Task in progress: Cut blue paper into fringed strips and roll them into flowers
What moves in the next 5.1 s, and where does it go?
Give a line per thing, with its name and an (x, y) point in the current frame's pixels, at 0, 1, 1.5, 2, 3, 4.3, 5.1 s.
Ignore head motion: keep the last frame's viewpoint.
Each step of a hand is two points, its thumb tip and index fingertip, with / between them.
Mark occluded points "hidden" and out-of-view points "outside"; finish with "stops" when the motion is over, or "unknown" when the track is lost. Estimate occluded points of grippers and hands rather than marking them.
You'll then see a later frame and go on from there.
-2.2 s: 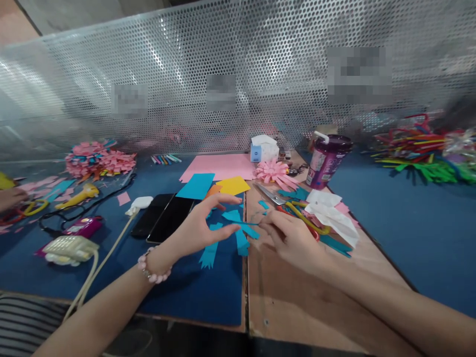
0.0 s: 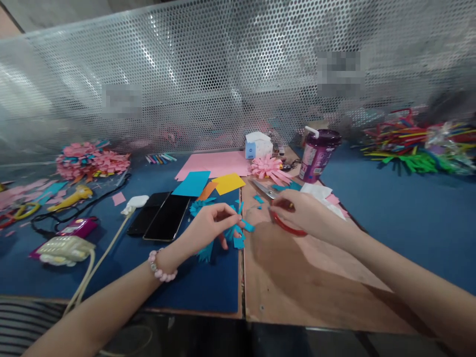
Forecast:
red and yellow scissors: (277, 205) (280, 197) (271, 197) (262, 208) (270, 200) (267, 202) (271, 205)
thin blue paper strip: (244, 222) (227, 197) (212, 193) (213, 190) (213, 188) (219, 193) (216, 188)
left hand: (242, 218)/(237, 223) (228, 200)/(228, 205) (214, 190)/(213, 195) (217, 193)/(216, 195) (216, 191)/(215, 192) (221, 198)/(220, 198) (218, 194)/(217, 187)
right hand: (272, 207)/(274, 212) (283, 197)/(291, 203) (272, 205)/(273, 203) (267, 218)/(267, 209) (275, 216)/(280, 194) (272, 216)/(277, 199) (278, 211)/(287, 210)

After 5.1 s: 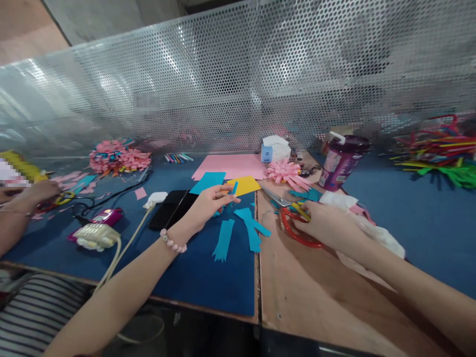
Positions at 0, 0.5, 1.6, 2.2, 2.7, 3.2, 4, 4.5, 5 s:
red and yellow scissors: (289, 210) (288, 209) (296, 193) (290, 196) (290, 197) (300, 201) (305, 204) stops
blue paper sheet: (208, 181) (208, 181) hidden (209, 168) (206, 157) (211, 157) (222, 158) stops
thin blue paper strip: (234, 189) (203, 230) (193, 238) stops
left hand: (237, 195)/(235, 188) (207, 226)/(209, 225) unknown
right hand: (296, 217)/(306, 217) (297, 217)/(306, 220) (294, 203)/(294, 198) (288, 210)/(290, 206) (288, 201)/(289, 215) (294, 212)/(293, 212) (301, 213)/(306, 219) stops

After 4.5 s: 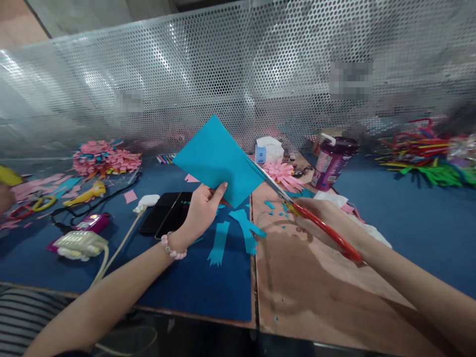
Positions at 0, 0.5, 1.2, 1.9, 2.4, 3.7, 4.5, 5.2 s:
red and yellow scissors: (296, 205) (297, 206) (297, 206) (298, 202) (296, 202) (293, 197) (295, 203) (308, 197)
blue paper sheet: (219, 162) (217, 161) (217, 161) (215, 165) (214, 165) hidden (214, 168) (260, 242)
left hand: (227, 185)/(222, 203) (227, 185)/(218, 204) (227, 185)/(217, 202) (226, 183)/(225, 190) (227, 187)/(223, 194) unknown
right hand: (297, 217)/(302, 222) (298, 216)/(302, 221) (299, 216)/(300, 221) (296, 210)/(299, 214) (292, 211)/(296, 212) (286, 207)/(289, 206) (290, 215)/(293, 214) (303, 203)/(302, 184)

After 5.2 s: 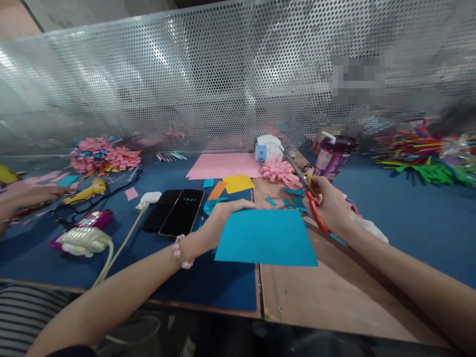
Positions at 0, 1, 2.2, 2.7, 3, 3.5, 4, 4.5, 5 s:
red and yellow scissors: (309, 193) (297, 202) (295, 205) (298, 205) (298, 205) (300, 204) (296, 204) stops
blue paper sheet: (266, 236) (213, 162) (220, 164) (221, 167) (218, 166) (218, 165) (220, 165) (220, 164) (216, 166)
left hand: (256, 224)/(260, 210) (230, 183)/(221, 206) (233, 187)/(228, 213) (233, 187)/(228, 216) (232, 185)/(225, 216) (233, 185)/(227, 217) (234, 188)/(228, 218) (234, 188)/(229, 217) (233, 186)/(227, 210)
right hand: (305, 199)/(304, 181) (294, 211)/(297, 209) (294, 214)/(294, 214) (297, 211)/(299, 217) (297, 211)/(300, 216) (298, 211)/(300, 216) (296, 213)/(298, 217) (297, 213)/(298, 217) (293, 212)/(296, 208)

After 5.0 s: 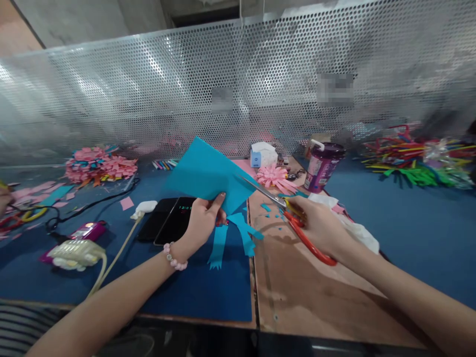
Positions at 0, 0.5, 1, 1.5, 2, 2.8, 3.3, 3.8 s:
left hand: (226, 194)/(221, 218) (223, 192)/(219, 219) (226, 194)/(218, 221) (227, 195)/(221, 219) (226, 195)/(221, 213) (227, 195)/(220, 220) (227, 195)/(221, 225) (224, 192)/(221, 203)
right hand: (285, 219)/(288, 214) (289, 219)/(289, 215) (290, 223)/(290, 224) stops

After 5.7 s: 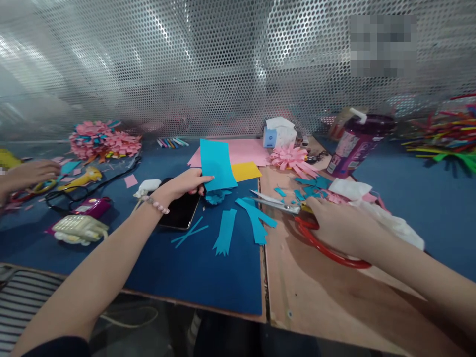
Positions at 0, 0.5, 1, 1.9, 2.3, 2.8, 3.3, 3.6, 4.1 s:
red and yellow scissors: (303, 215) (305, 216) (306, 212) (317, 200) stops
blue paper sheet: (217, 165) (223, 147) (221, 162) (212, 134) (209, 130) (214, 136) (215, 136) (216, 139) (212, 137)
left hand: (217, 179)/(208, 184) (222, 166)/(213, 175) (218, 175)/(210, 181) (232, 170)/(226, 190) (237, 174)/(230, 199) (240, 175)/(233, 202) (240, 175)/(233, 202) (241, 176)/(234, 203) (238, 178)/(233, 197)
right hand: (310, 217)/(316, 221) (310, 216)/(317, 218) (310, 211)/(315, 215) (310, 207)/(312, 207) (310, 209)/(313, 211) (312, 208)/(316, 210) (314, 210)/(314, 210) (313, 208)/(313, 207) (319, 209)/(318, 208)

